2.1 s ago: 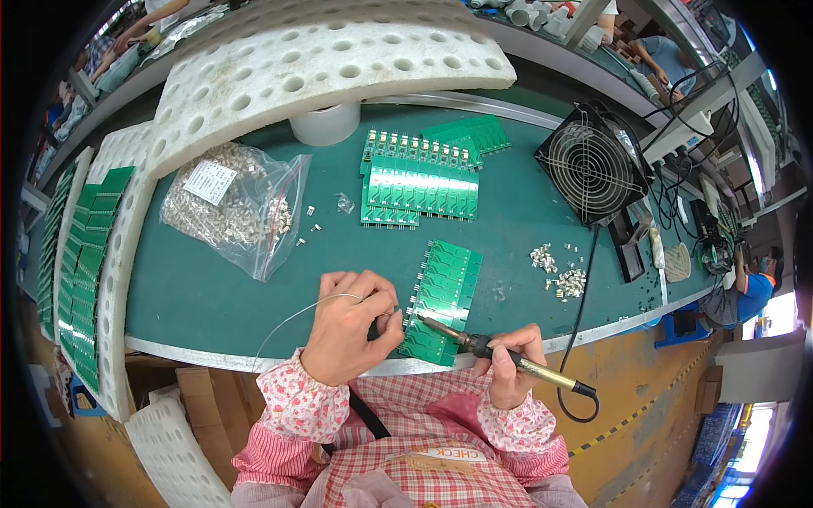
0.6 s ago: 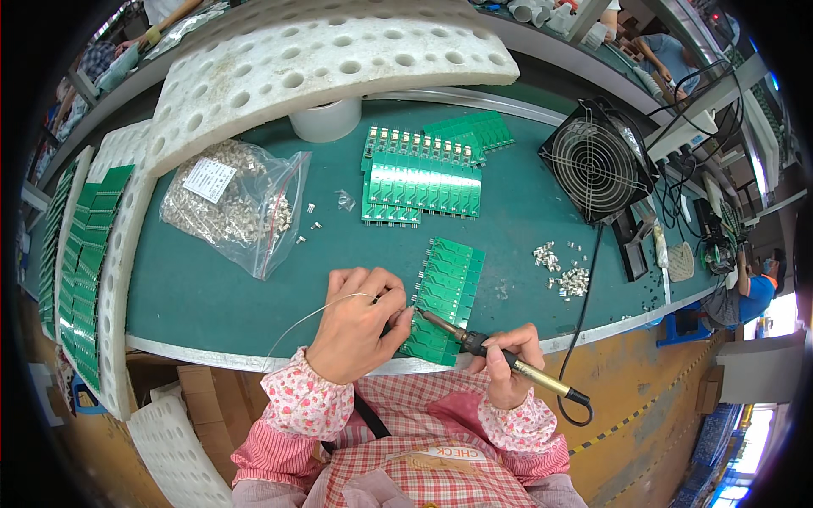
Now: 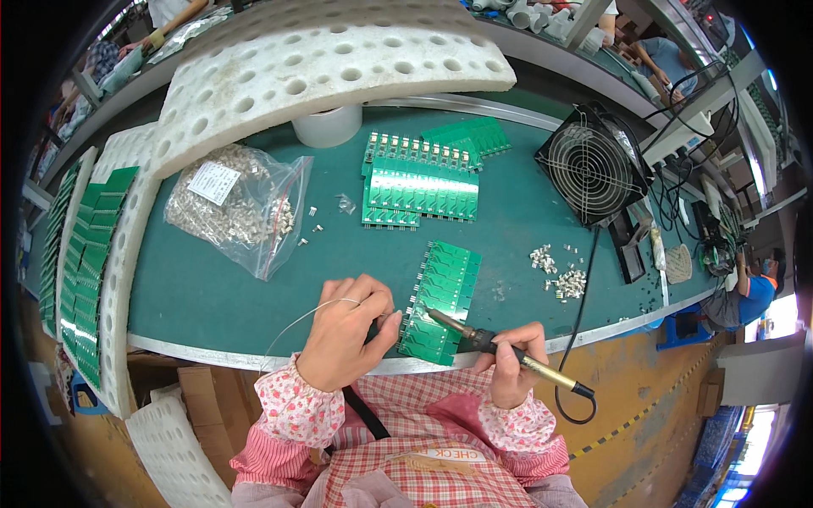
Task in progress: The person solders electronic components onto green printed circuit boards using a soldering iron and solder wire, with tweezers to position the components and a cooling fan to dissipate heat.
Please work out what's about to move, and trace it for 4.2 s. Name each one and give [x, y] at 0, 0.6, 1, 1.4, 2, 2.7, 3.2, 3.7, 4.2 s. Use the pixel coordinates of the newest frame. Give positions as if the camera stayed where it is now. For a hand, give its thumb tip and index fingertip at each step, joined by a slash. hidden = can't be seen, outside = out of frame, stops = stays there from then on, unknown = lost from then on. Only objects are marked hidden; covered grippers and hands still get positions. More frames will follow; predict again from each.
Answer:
soldering iron with gold and black handle: [500, 348] [497, 358] [493, 359] [492, 359] [492, 358] [492, 360] [486, 378] [469, 381] [470, 327]
thin solder wire: [321, 305] [324, 311] [325, 313] [326, 314] [328, 314] [331, 315] [353, 362] [346, 379] [301, 339]
green circuit board panel: [441, 302] [441, 302] [441, 302] [441, 302] [441, 302] [441, 302] [441, 302] [441, 302] [443, 282]
right hand: [499, 343]/[501, 339] [490, 351]/[496, 347] [484, 352]/[492, 350] [483, 353]/[492, 352] [483, 352]/[491, 350] [480, 353]/[488, 351] [469, 381]/[474, 371] [451, 396]/[444, 380] [436, 339]/[452, 309]

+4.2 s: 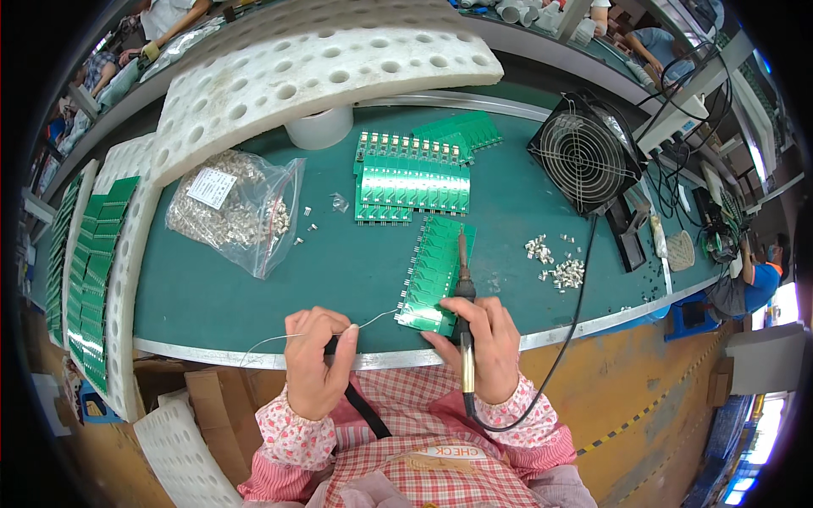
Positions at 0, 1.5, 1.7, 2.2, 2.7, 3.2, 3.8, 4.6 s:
soldering iron with gold and black handle: [466, 320] [490, 345] [490, 346] [492, 345] [490, 342] [487, 344] [493, 350] [486, 353]
thin solder wire: [299, 335] [303, 323] stops
left hand: [354, 332]/[344, 338] [377, 323]/[367, 334] [375, 327]/[367, 334] [373, 323]/[366, 328] [380, 322]/[373, 329] [382, 321]/[375, 328] [375, 329]/[368, 334] [376, 331]/[367, 339]
right hand: [434, 333]/[447, 302] [475, 337]/[483, 332] [473, 339]/[482, 332] [477, 341]/[484, 335] [475, 336]/[481, 330] [473, 336]/[481, 329] [482, 342]/[487, 338] [470, 346]/[478, 343]

